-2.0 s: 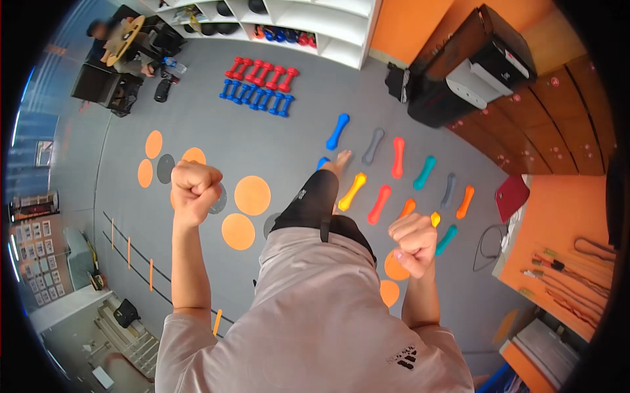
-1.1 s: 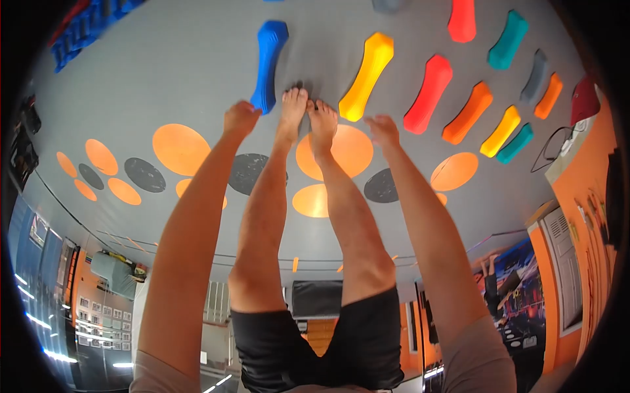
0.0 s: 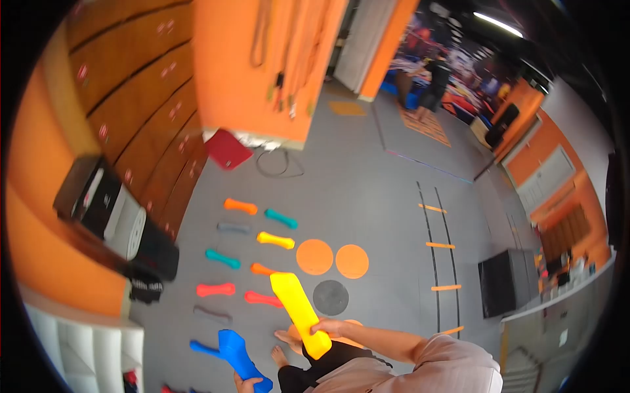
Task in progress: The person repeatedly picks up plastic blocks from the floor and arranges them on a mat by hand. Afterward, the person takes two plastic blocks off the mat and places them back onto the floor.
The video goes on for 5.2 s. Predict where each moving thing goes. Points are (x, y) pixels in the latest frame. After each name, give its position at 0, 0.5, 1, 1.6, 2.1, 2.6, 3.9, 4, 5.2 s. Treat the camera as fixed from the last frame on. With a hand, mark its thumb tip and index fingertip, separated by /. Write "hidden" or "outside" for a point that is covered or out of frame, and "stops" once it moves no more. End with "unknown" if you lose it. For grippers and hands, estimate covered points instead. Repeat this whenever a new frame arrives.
blue plastic block: (243, 362) (371, 280) (438, 222) (447, 165) (459, 152) (474, 159) (467, 128) (470, 127) (492, 120)
yellow plastic block: (300, 314) (404, 275) (473, 243) (479, 192) (481, 178) (489, 169) (489, 146) (492, 143) (511, 165)
left hand: (259, 375)/(247, 362) (373, 301)/(367, 284) (440, 234)/(433, 229) (448, 171)/(444, 170) (462, 156)/(458, 158) (475, 162)/(472, 163) (468, 131)/(467, 128) (471, 130)/(470, 127) (491, 123)/(492, 120)
right hand: (310, 333)/(297, 324) (409, 294)/(403, 279) (475, 246)/(472, 240) (479, 190)/(478, 189) (481, 176)/(479, 176) (491, 165)/(490, 166) (488, 143)/(486, 144) (490, 140)/(490, 140) (507, 157)/(510, 158)

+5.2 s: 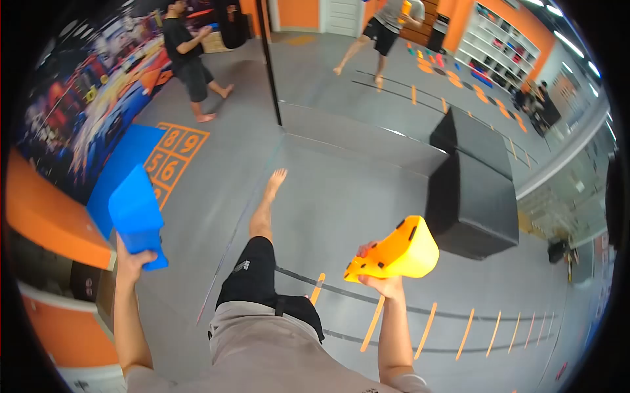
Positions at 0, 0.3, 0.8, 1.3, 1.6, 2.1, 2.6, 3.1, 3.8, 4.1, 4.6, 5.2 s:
blue plastic block: (139, 218) (210, 153) (455, 196) (479, 184) (474, 176) (473, 164) (473, 165) (472, 168) (472, 168) (472, 168) (472, 168) hidden
yellow plastic block: (396, 253) (414, 224) (483, 251) (516, 229) (502, 203) (484, 175) (490, 176) (491, 179) (491, 179) (491, 179) (491, 179) hidden
left hand: (151, 255)/(137, 217) (208, 176)/(204, 153) (445, 202)/(448, 200) (483, 189)/(477, 190) (479, 176)/(473, 180) (477, 164)/(471, 164) (477, 167)/(472, 167) (483, 172)/(479, 166) (527, 203)/(527, 204) (522, 236)/(521, 238) (513, 298)/(513, 299) outside
right hand: (359, 277)/(368, 251) (387, 235)/(396, 219) (473, 245)/(473, 246) (515, 228)/(515, 226) (504, 202)/(505, 204) (486, 174)/(488, 177) (493, 175)/(495, 179) (501, 188)/(502, 189) (591, 189)/(593, 186) (600, 218)/(603, 218) unknown

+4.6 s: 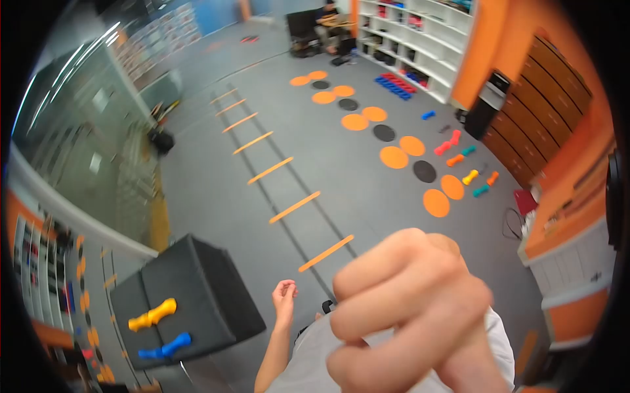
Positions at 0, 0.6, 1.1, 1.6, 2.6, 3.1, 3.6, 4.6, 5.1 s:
blue plastic block: (428, 115) (428, 115) (428, 115) (428, 115) (428, 115) (428, 115) (428, 115) (452, 63) (459, 56)
gray plastic block: (445, 129) (445, 129) (445, 129) (445, 129) (445, 129) (445, 129) (445, 129) (473, 73) (452, 61)
left hand: (292, 286)/(293, 284) (432, 226)/(433, 224) (446, 152)/(447, 154) (446, 103)/(446, 104) (434, 73)/(433, 75) (435, 72)/(434, 73) (426, 110)/(425, 110) (450, 58)/(452, 63) (458, 53)/(463, 56)
right hand: (347, 332)/(394, 354) (469, 258)/(466, 256) (479, 176)/(476, 174) (473, 127)/(472, 125) (462, 82)/(463, 82) (462, 79)/(463, 81) (445, 117)/(445, 119) (473, 66)/(477, 68) (452, 52)/(457, 56)

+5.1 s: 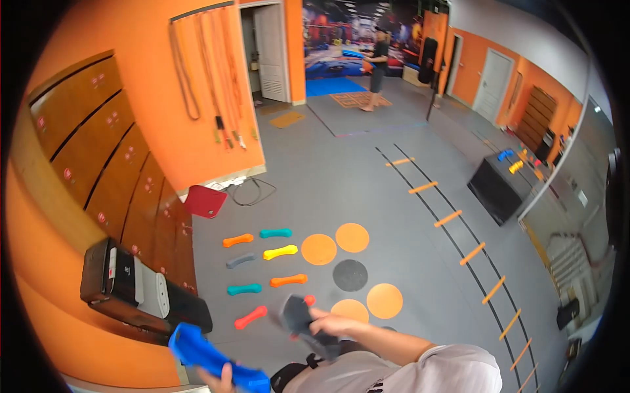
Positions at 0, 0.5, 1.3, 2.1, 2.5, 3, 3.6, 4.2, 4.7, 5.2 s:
blue plastic block: (217, 362) (471, 177) (471, 155) (494, 128) (504, 130) (513, 146) (504, 156) stops
gray plastic block: (309, 327) (518, 218) (512, 168) (512, 140) (516, 143) (522, 159) (525, 178) stops
left hand: (227, 363)/(205, 348) (495, 194)/(478, 156) (478, 154)/(477, 150) (495, 120)/(497, 124) (506, 123)/(505, 129) (517, 141)/(513, 142) (507, 155)/(504, 153) (505, 154)/(503, 152) (507, 153)/(504, 146) (513, 145)/(511, 145)
right hand: (313, 334)/(289, 320) (515, 220)/(513, 203) (509, 158)/(509, 155) (512, 132)/(511, 136) (516, 137)/(513, 140) (524, 157)/(520, 153) (525, 171)/(525, 177) (524, 177)/(527, 180) (525, 172)/(531, 175) (521, 168)/(523, 167)

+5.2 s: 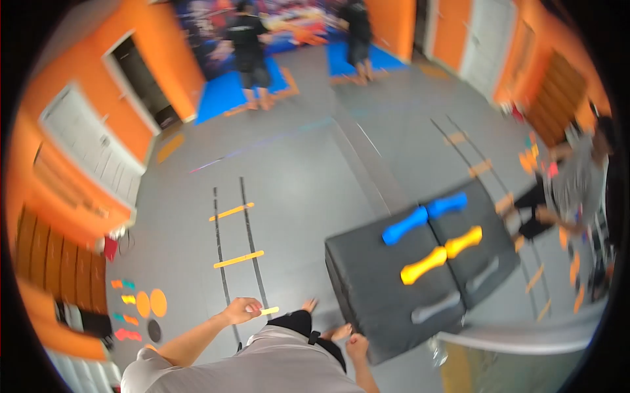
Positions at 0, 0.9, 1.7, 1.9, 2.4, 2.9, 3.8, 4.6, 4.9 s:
red plastic block: hidden (120, 334) (120, 334) (120, 334) (120, 334) (120, 334) (113, 331) (72, 322) (77, 324)
orange plastic block: hidden (131, 320) (131, 320) (131, 320) (131, 320) (131, 320) (117, 319) (73, 321) (78, 334)
left hand: (260, 314)/(259, 309) (118, 372)/(117, 378) (99, 368)/(99, 373) (94, 363)/(93, 366) (81, 326)/(82, 326) (115, 338)/(115, 340) (114, 333)/(116, 333) (71, 329)/(74, 327) (76, 332)/(78, 328)
right hand: (348, 340)/(353, 344) (115, 326)/(117, 321) (73, 321)/(72, 318) (78, 329)/(76, 326) (74, 314)/(73, 310) (112, 321)/(113, 319) (115, 319)/(118, 320) (71, 326)/(73, 324) (76, 339)/(77, 336)

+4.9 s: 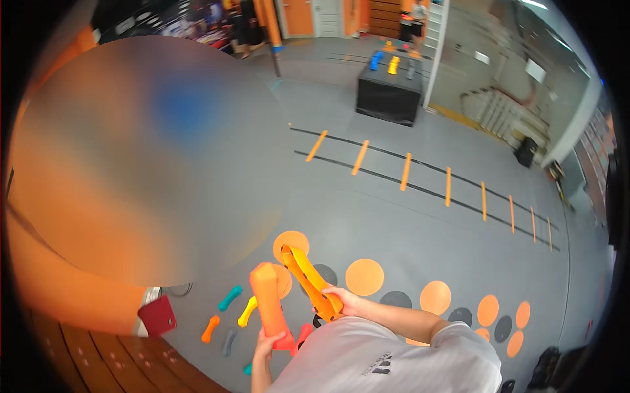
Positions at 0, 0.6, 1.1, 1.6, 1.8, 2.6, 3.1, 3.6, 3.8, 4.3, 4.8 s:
red plastic block: (272, 306) (336, 202) (301, 120) (323, 85) (326, 77) (353, 50) (365, 63) (369, 69) stops
orange plastic block: (311, 283) (373, 211) (355, 132) (364, 101) (357, 93) (376, 72) (386, 83) (392, 87) stops
left hand: (284, 334)/(277, 320) (320, 218)/(322, 210) (296, 129)/(299, 128) (323, 87)/(324, 90) (328, 78)/(327, 80) (350, 46)/(351, 50) (366, 60)/(364, 62) (371, 67)/(367, 67) (370, 69)/(366, 69) (349, 57)/(347, 57) (346, 69)/(347, 70)
right hand: (325, 290)/(314, 292) (376, 208)/(365, 209) (352, 115)/(352, 117) (362, 84)/(363, 86) (358, 74)/(358, 77) (369, 51)/(369, 55) (382, 64)/(384, 67) (387, 71)/(392, 71) (386, 70)/(391, 71) (383, 64)/(385, 63) (341, 39)/(341, 40)

